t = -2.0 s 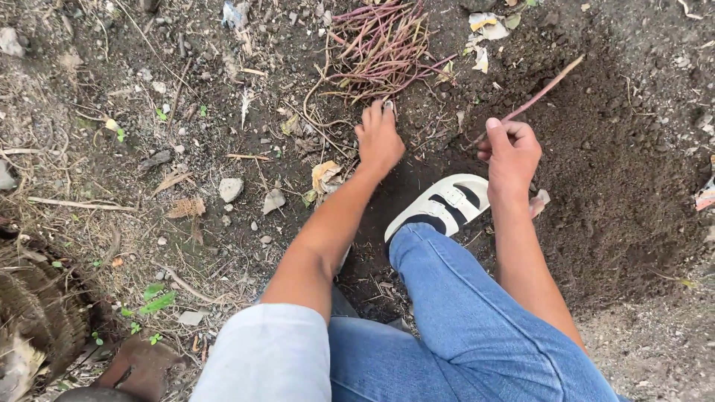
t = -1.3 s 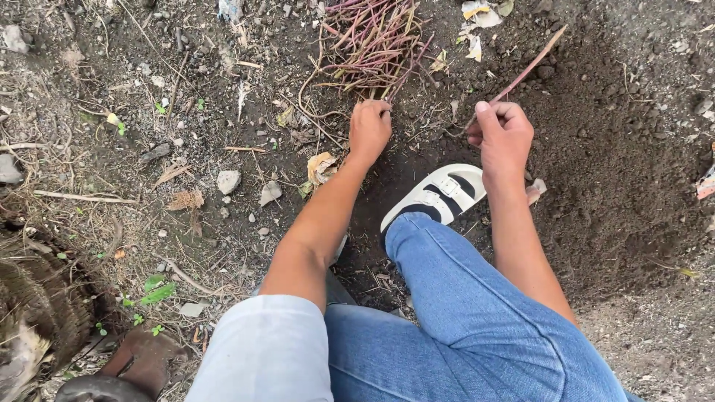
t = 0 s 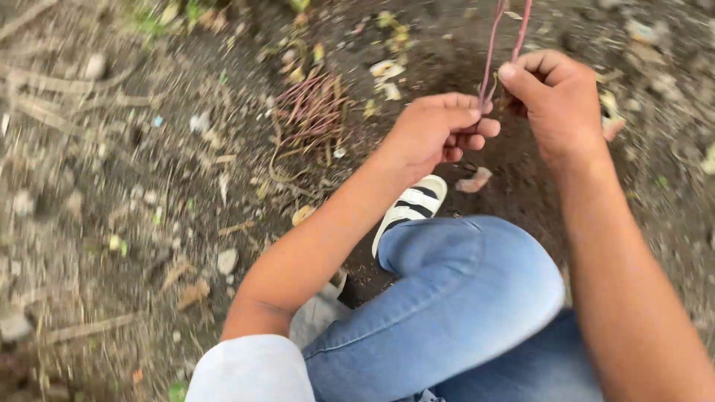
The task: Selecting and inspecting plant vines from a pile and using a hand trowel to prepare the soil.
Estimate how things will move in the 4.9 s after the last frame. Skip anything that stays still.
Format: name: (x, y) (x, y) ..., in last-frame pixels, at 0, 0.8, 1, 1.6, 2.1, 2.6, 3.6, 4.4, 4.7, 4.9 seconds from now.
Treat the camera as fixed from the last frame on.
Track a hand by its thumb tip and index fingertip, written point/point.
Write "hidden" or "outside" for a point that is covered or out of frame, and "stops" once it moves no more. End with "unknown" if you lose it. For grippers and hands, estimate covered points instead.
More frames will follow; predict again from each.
purple vine cuttings bunch: (522, 31) outside outside outside outside outside outside outside outside outside
left hand: (475, 115)/(489, 109) outside outside (710, 215)/(710, 228) outside outside (690, 213)/(683, 210) (691, 213)/(679, 206) (691, 213)/(682, 198) (682, 208)/(673, 201)
right hand: (504, 69)/(510, 80) outside outside outside outside outside outside outside outside/(714, 193) outside/(714, 190)

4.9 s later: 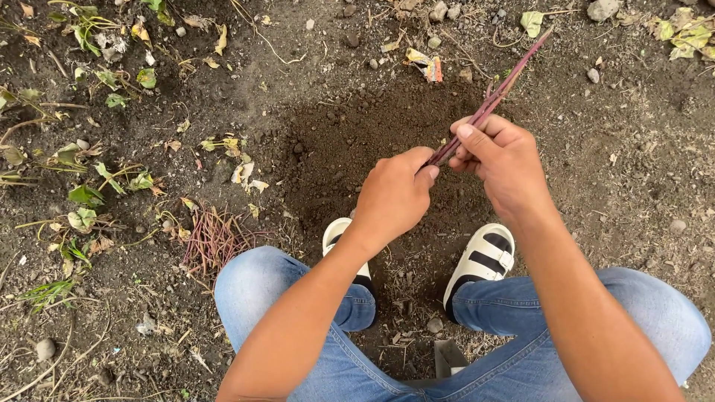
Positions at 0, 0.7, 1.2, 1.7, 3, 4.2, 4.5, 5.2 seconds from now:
purple vine cuttings bunch: (487, 106) (495, 106) (500, 102) (493, 107) (469, 134) (448, 138) (485, 125) (569, 95)
small hand trowel: (357, 208) (357, 208) (357, 208) (357, 208) (357, 208) (369, 192) (372, 196) (475, 178)
left hand: (430, 171)/(433, 160) (425, 152)/(443, 162) (431, 168)/(441, 166) (429, 166)/(436, 165) (404, 180)/(410, 180) (373, 208)/(370, 205) (372, 219)/(370, 199) (457, 203)/(465, 188)
right hand: (464, 126)/(454, 127) (488, 115)/(473, 114) (484, 113)/(474, 115) (465, 128)/(459, 127) (423, 162)/(424, 167) (429, 164)/(428, 160) (458, 151)/(454, 149) (553, 105)/(559, 109)

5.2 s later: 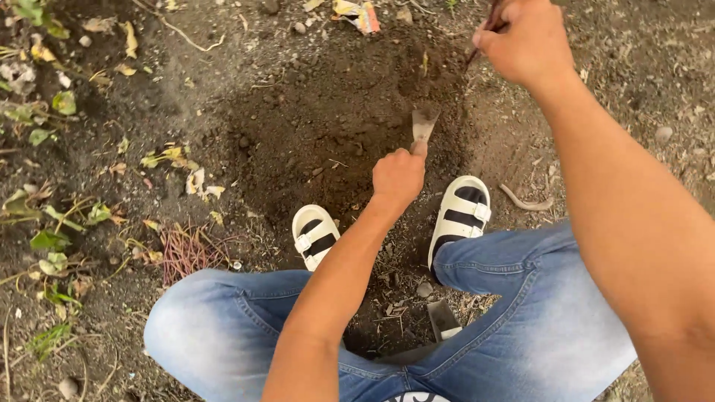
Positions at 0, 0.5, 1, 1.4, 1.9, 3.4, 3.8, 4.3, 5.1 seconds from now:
purple vine cuttings bunch: (492, 19) (475, 17) (481, 21) (476, 51) (457, 92) (439, 86) stops
small hand trowel: (421, 134) (434, 118) (434, 119) (431, 107) (425, 86) (442, 117) (439, 113) (391, 89) (418, 67)
left hand: (410, 165)/(416, 147) (432, 140)/(433, 146) (428, 141)/(436, 137) (427, 126)/(430, 125) (421, 96)/(426, 96) (440, 134)/(435, 119) (439, 129)/(434, 117) (387, 107)/(383, 96) (418, 78)/(409, 73)
right hand: (477, 36)/(485, 38) (470, 42)/(479, 49) (475, 32)/(480, 33) (464, 69)/(468, 71) (445, 94)/(442, 90) (434, 92)/(433, 91) (438, 90)/(433, 86) (450, 61)/(445, 57) (436, 59)/(436, 61)

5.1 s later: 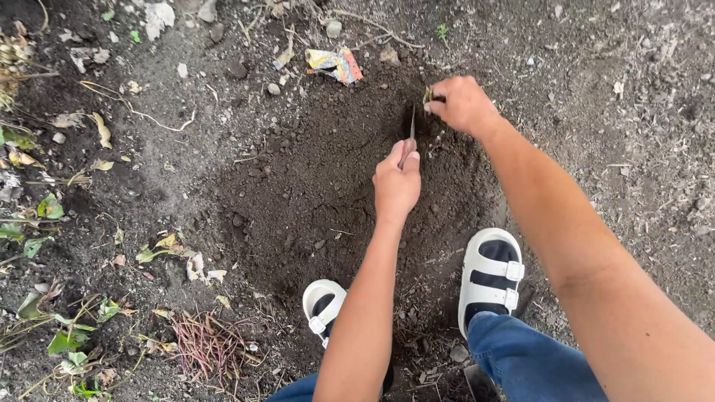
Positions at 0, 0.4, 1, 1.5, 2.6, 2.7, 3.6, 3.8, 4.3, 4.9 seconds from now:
small hand trowel: (411, 138) (410, 142) (405, 155) (390, 161) (412, 185) (416, 184) (352, 251) (345, 250) (340, 264) (340, 264)
left hand: (413, 154)/(402, 143) (414, 163)/(402, 146) (404, 183)/(396, 157) (413, 198)/(395, 172) (411, 210)/(400, 193) (419, 209)/(407, 191) (369, 283)/(363, 257) (363, 276)/(356, 265) (300, 269)/(298, 246) outside
right hand: (432, 112)/(432, 114) (429, 116)/(429, 114) (433, 115)/(431, 116) (422, 108)/(426, 112) (460, 153)/(446, 135) (453, 155)/(451, 139) (443, 216)/(434, 209) (412, 233)/(403, 224) (341, 237)/(327, 220) outside

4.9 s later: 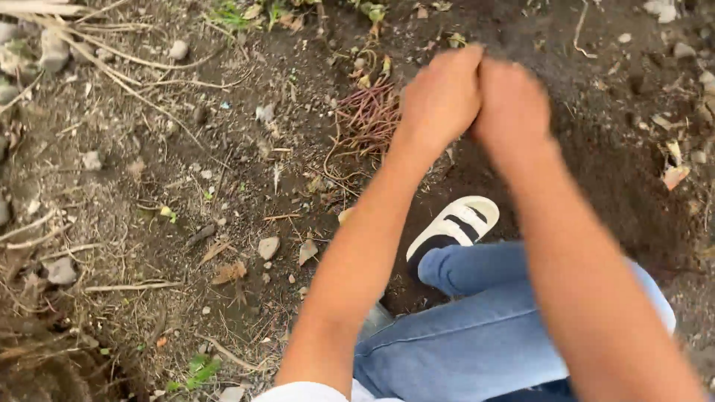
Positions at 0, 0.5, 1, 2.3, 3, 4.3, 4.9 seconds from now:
short purple vine cutting: hidden hidden hidden (378, 147) (389, 147) (430, 130) (423, 123)
left hand: (466, 76)/(471, 77) (443, 173)/(446, 170) (441, 176)/(431, 157) (376, 158)/(377, 154) (388, 146)/(375, 135) (368, 162)/(360, 143) (371, 156)/(371, 146)
right hand: (486, 90)/(482, 89) (454, 179)/(452, 178) (450, 180)/(444, 168) (431, 180)/(426, 167) (428, 161)/(423, 152) (425, 154)/(434, 166) (420, 142)/(427, 153)

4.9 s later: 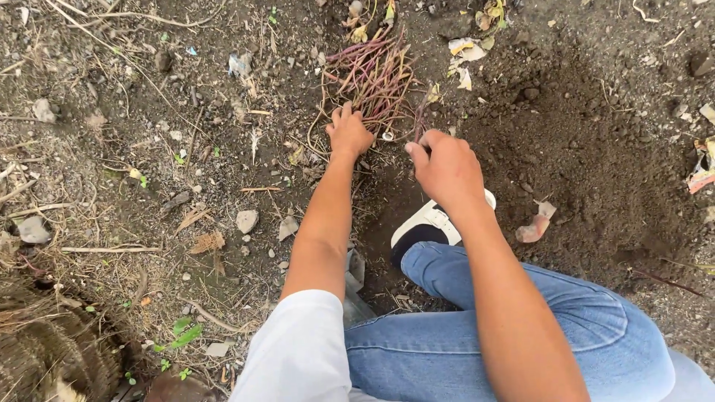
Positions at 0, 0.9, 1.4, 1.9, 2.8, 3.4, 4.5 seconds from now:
short purple vine cutting: (419, 123) (421, 117) (434, 123) (436, 117) (439, 125) stops
thin curved vine cutting: (315, 125) (320, 157) (337, 158) (335, 156) (353, 148) (358, 151) (355, 143)
left hand: (361, 135)/(363, 120) (375, 159)/(375, 149) (384, 163)/(384, 157) (385, 163)/(388, 157) (413, 154)/(419, 151) (432, 161)/(432, 156) (414, 140)/(425, 136)
right hand: (412, 148)/(420, 159) (416, 152)/(428, 162) (430, 146)/(434, 154) (438, 143)/(439, 153) (431, 161)/(437, 152) (437, 153)/(437, 158) (437, 160)/(435, 161)

